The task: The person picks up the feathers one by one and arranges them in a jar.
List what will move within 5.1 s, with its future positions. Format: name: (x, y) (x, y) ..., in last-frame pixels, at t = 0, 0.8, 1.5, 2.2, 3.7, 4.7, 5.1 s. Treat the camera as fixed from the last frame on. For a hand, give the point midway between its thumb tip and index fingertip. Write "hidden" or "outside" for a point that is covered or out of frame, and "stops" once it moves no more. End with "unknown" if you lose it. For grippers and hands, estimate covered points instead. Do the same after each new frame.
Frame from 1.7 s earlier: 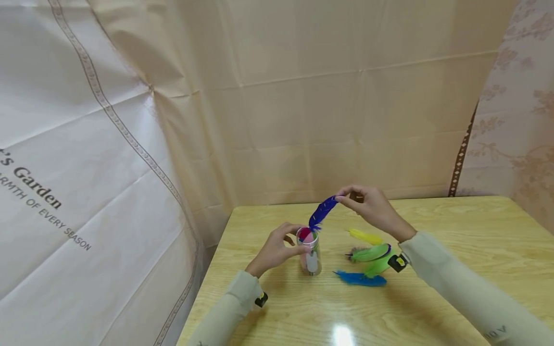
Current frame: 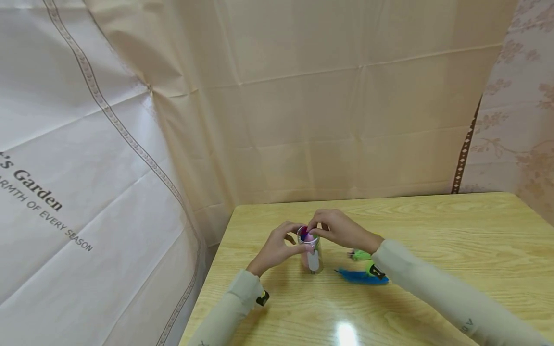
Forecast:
right hand: (310, 233) (306, 235) (326, 224) (354, 226) (377, 230) (373, 231) (372, 235)

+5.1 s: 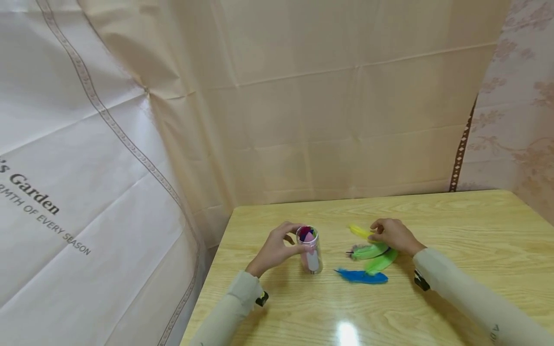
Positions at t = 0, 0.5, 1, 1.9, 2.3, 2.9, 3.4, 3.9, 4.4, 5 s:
yellow feather: (364, 233) (364, 233) (363, 234) (362, 230) (362, 229) (359, 225) (356, 223) (352, 222) (347, 220) (342, 219)
right hand: (371, 234) (373, 238) (375, 234) (378, 229) (377, 227) (374, 223) (371, 221) (367, 219) (363, 216) (358, 215)

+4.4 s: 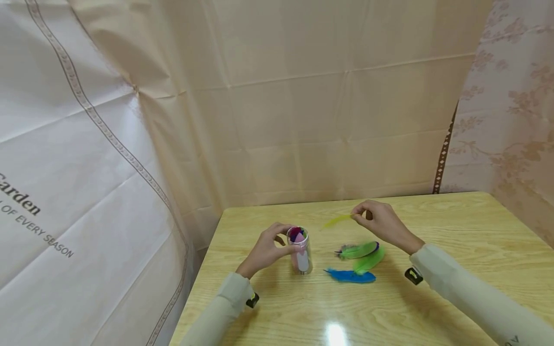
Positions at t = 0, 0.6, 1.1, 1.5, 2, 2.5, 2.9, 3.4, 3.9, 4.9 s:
yellow feather: (337, 220) (332, 219) (327, 217) (321, 216) (314, 218) (309, 220) (304, 225) (299, 233) (294, 236) (294, 236)
right hand: (352, 216) (348, 215) (342, 213) (336, 213) (329, 214) (324, 215) (317, 219) (306, 230) (297, 235) (305, 230)

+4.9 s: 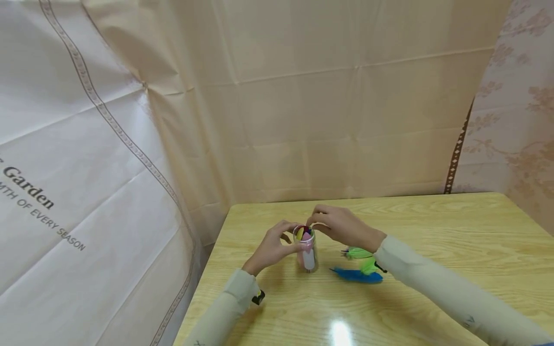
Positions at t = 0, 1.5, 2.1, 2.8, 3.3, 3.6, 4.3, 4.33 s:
right hand: (312, 228) (373, 242) (381, 245) (378, 247) (379, 249) (378, 245) (375, 236) (375, 236)

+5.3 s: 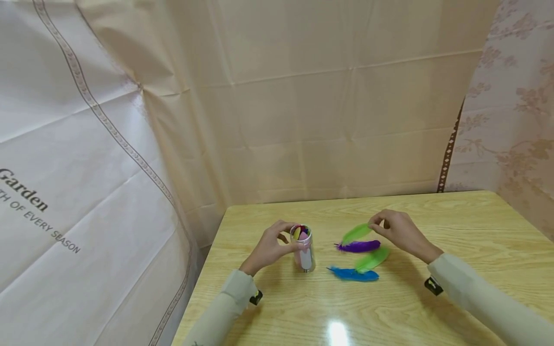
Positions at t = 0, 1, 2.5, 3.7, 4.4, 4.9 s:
light green feather: (356, 233) (350, 220) (330, 206) (305, 220) (299, 229) (298, 235)
right hand: (370, 227) (366, 213) (349, 202) (323, 212) (309, 223) (299, 231)

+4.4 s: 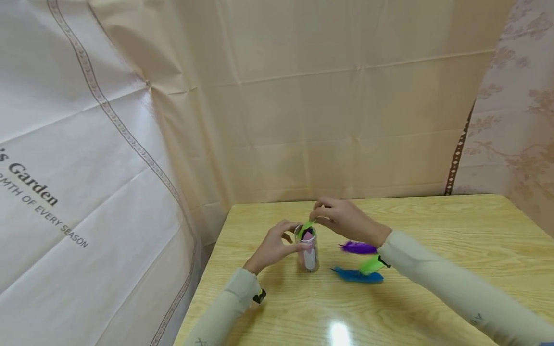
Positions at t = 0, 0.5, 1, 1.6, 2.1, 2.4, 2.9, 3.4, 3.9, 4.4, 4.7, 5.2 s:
right hand: (314, 223) (304, 231) (301, 235) (311, 224) (336, 227) (348, 231) (367, 238) (380, 246) (387, 250) (388, 254) stops

